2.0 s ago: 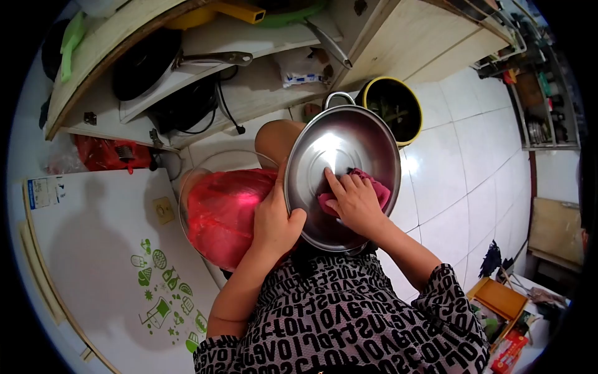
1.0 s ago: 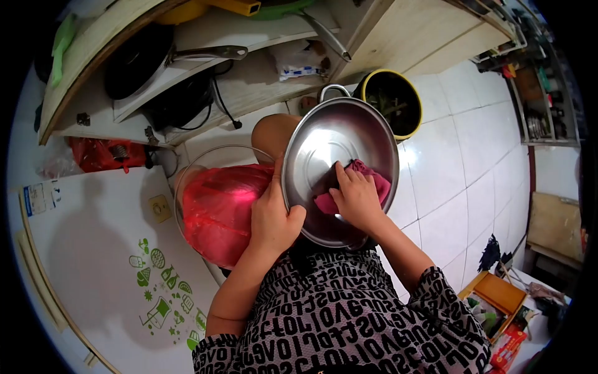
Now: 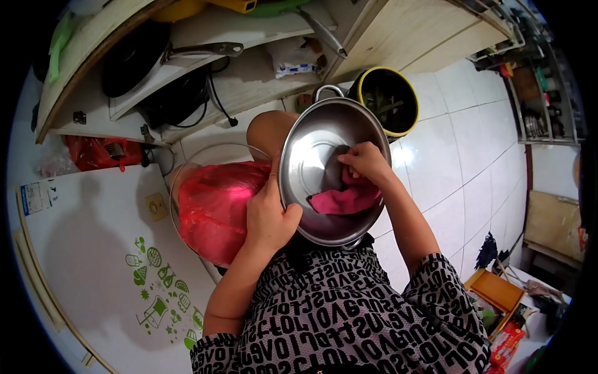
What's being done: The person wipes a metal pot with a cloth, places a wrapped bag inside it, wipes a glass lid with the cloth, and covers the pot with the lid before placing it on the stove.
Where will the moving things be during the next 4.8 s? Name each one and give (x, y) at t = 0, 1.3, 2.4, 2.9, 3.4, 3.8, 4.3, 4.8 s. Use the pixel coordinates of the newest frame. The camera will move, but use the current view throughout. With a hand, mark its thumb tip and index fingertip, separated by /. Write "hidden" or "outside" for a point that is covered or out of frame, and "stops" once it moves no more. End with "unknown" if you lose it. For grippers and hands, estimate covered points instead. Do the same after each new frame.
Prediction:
right hand: (340, 158)/(347, 165) (328, 162)/(340, 168) (330, 163)/(341, 169) (327, 161)/(338, 169) (314, 176)/(330, 178) (312, 173)/(327, 175) (310, 175)/(324, 174) (307, 175)/(323, 173)

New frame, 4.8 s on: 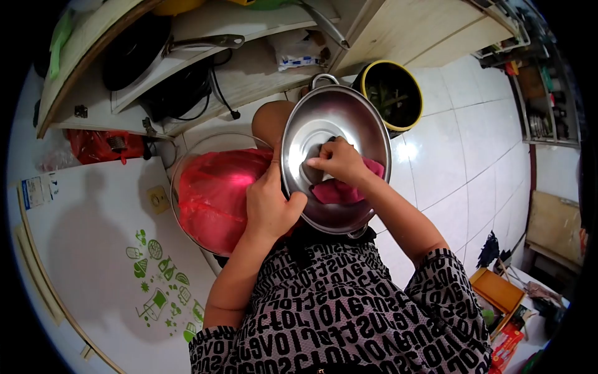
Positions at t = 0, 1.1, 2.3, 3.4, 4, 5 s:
stainless steel pot with two handles: (335, 159) (335, 168) (332, 160) (346, 187) (349, 180) (349, 182)
pink cloth: (346, 187) (354, 149) (358, 104) (378, 143) (379, 126) (356, 200)
left hand: (295, 191)/(280, 138) (292, 187)/(280, 146) (288, 189)/(275, 144) (300, 196)/(298, 153) stops
right hand: (308, 167)/(324, 166) (353, 173)/(348, 160) (347, 107)/(348, 99) (386, 148)/(392, 144) (388, 139)/(397, 125) (364, 214)/(363, 192)

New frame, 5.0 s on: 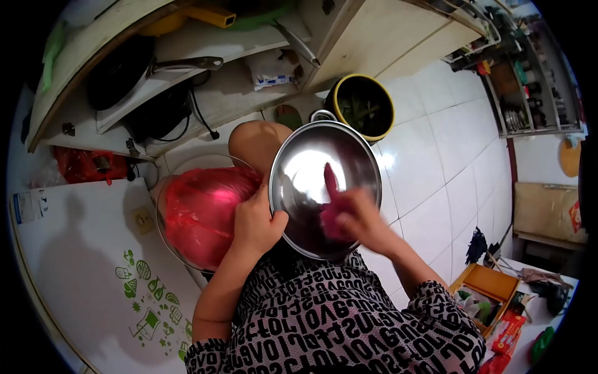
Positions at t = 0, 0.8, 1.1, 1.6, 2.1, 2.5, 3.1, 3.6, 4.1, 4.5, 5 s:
stainless steel pot with two handles: (325, 190) (325, 190) (323, 192) (330, 196) (280, 158) (160, 122) (275, 118) (301, 131) (302, 131) (301, 129) (304, 123)
pink cloth: (335, 208) (315, 230) (329, 168) (384, 189) (418, 79) outside stops
red plastic bag bundle: (207, 215) (207, 215) (207, 215) (207, 215) (207, 215) (207, 215) (207, 215) (224, 220) (229, 219) (229, 227) (154, 264)
left hand: (279, 209)/(272, 169) (279, 206)/(271, 168) (279, 206)/(269, 169) (278, 201)/(273, 165) (187, 192)/(180, 146) (98, 210)/(88, 173) (123, 206)/(117, 176) (198, 227)/(169, 206) (203, 221)/(202, 203) (213, 245)/(208, 209) (133, 328)/(102, 275)
right hand: (343, 219)/(339, 198) (303, 239)/(298, 225) (321, 164)/(320, 151) (401, 197)/(392, 179) (477, 63)/(459, 38) outside (358, 153)/(338, 129) (364, 164)/(348, 149) (358, 163)/(345, 150) (357, 163)/(341, 153) (360, 159)/(346, 144)

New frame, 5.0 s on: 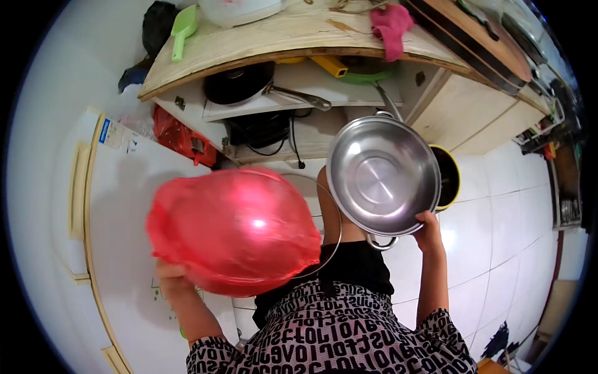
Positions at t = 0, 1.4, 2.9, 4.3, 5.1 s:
stainless steel pot with two handles: (383, 176) (331, 184) (478, 19) (456, 7) (456, 7)
pink cloth: (392, 27) (392, 27) (392, 27) (292, 180) (271, 223)
red plastic bag bundle: (234, 231) (325, 196) (484, 14) outside outside
glass lid with metal knob: (297, 226) (297, 226) (265, 197) (292, 204) (289, 204)
left hand: (180, 269)/(175, 220) (268, 219)/(274, 195) (197, 218)/(204, 219) (250, 217)/(254, 219) (244, 222)/(246, 226)
right hand: (419, 216)/(411, 203) (372, 219)/(368, 195) (530, 69)/(513, 59) (316, 211)/(307, 184) (283, 250)/(265, 233)

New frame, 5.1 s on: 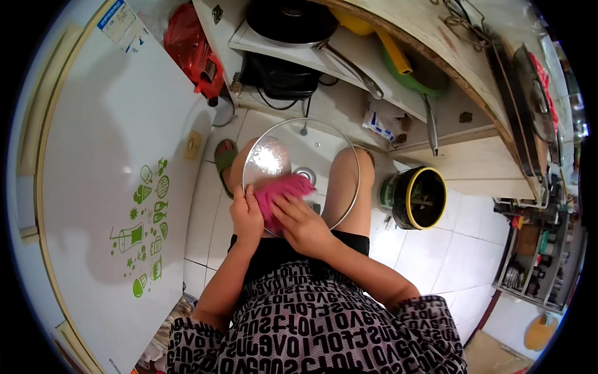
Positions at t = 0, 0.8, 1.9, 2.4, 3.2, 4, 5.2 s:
pink cloth: (280, 195) (311, 142) (358, 233) (383, 230) (403, 219) (360, 201) (416, 196)
glass lid with metal knob: (301, 178) (297, 178) (312, 174) (351, 183) (344, 177) (338, 177) (355, 209)
left hand: (251, 185)/(249, 190) (248, 188)/(250, 193) (253, 198)/(252, 199) (288, 215)/(277, 200) (329, 230)/(319, 156) (321, 236)/(303, 164) (333, 237)/(347, 220)
right hand: (286, 230)/(275, 207) (316, 172)/(310, 154) (382, 210)/(353, 213) (402, 234)/(381, 206) (391, 248)/(399, 218) (338, 227)/(351, 203) (411, 202)/(423, 176)

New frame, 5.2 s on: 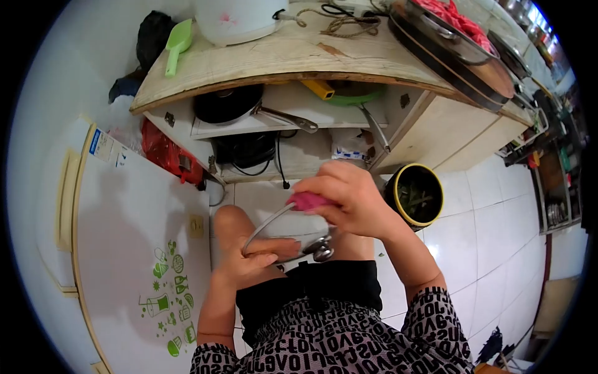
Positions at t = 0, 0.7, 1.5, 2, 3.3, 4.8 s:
pink cloth: (312, 201) (336, 201) (339, 197) (284, 182) (337, 207) (333, 224)
glass lid with metal knob: (292, 232) (293, 216) (297, 201) (317, 209) (309, 242) (291, 246)
left hand: (274, 258)/(290, 242) (257, 226)/(265, 216) (283, 243)/(282, 216) (287, 244)/(286, 223) (280, 255)/(289, 235) (262, 246)/(274, 235)
right hand: (313, 207)/(302, 183) (338, 184)/(336, 176) (345, 176)/(342, 169) (273, 238)/(252, 219) (325, 203)/(320, 198) (331, 213)/(321, 201)

